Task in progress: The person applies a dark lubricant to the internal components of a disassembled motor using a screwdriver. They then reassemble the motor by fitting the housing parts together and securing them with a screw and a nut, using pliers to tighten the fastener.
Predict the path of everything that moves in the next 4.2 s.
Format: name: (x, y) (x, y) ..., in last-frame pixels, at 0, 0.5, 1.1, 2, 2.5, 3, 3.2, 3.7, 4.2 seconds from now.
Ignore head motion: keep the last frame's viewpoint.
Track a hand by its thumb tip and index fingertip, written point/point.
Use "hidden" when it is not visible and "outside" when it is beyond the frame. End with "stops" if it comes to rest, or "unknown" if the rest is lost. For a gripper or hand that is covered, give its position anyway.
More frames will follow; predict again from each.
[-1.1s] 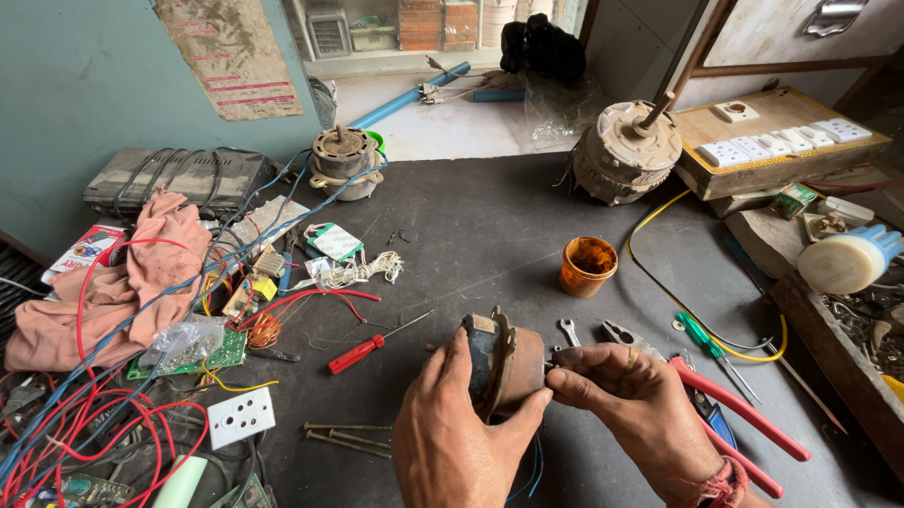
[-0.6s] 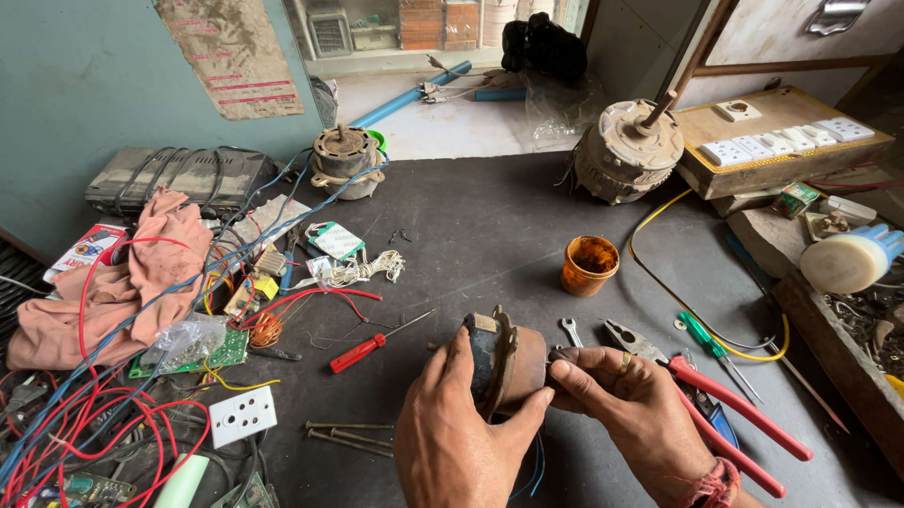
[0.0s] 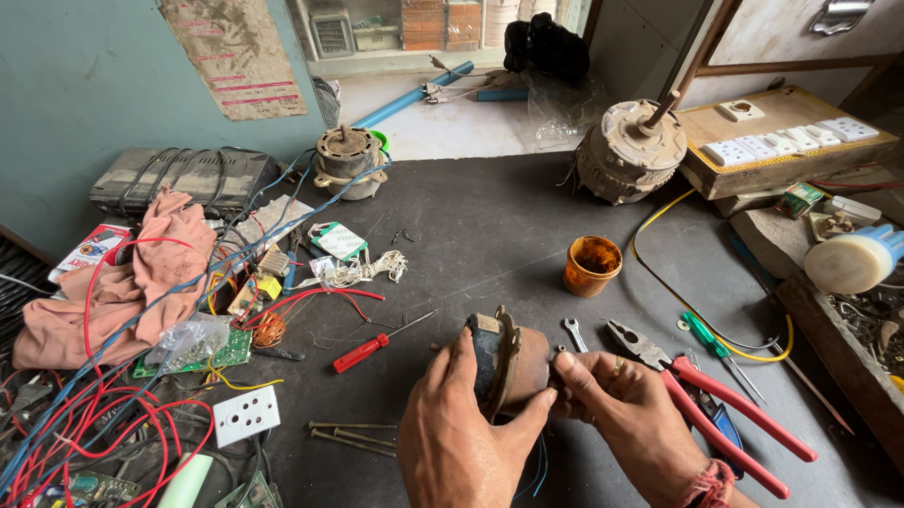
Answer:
right hand: (565, 363)/(553, 377) (559, 367)/(547, 381) (569, 351)/(557, 386) (571, 351)/(562, 391) (579, 345)/(574, 386) (577, 353)/(566, 384) (572, 353)/(556, 387) (579, 347)/(562, 388) (576, 361)/(569, 387)

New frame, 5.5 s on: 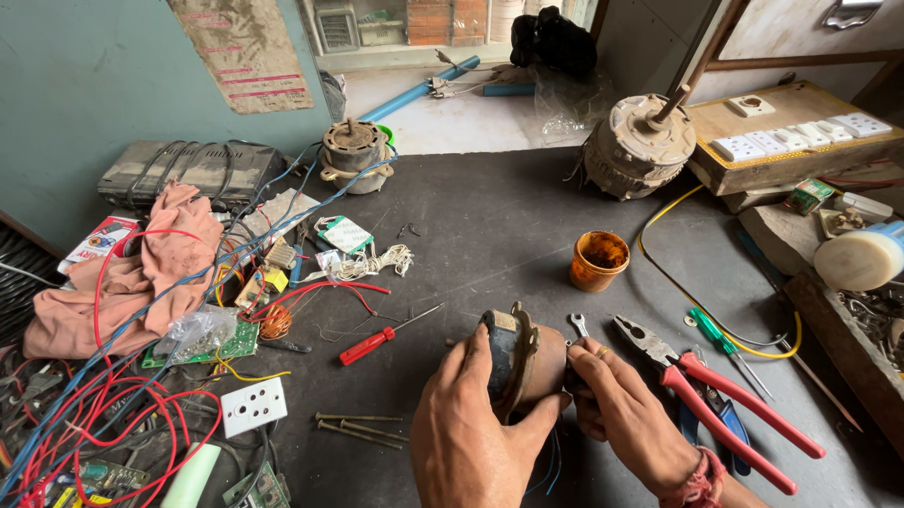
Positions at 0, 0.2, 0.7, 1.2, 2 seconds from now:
right hand: (585, 354)/(568, 370) (579, 365)/(567, 375) (579, 365)/(565, 369) (582, 353)/(582, 388) (615, 319)/(615, 350)

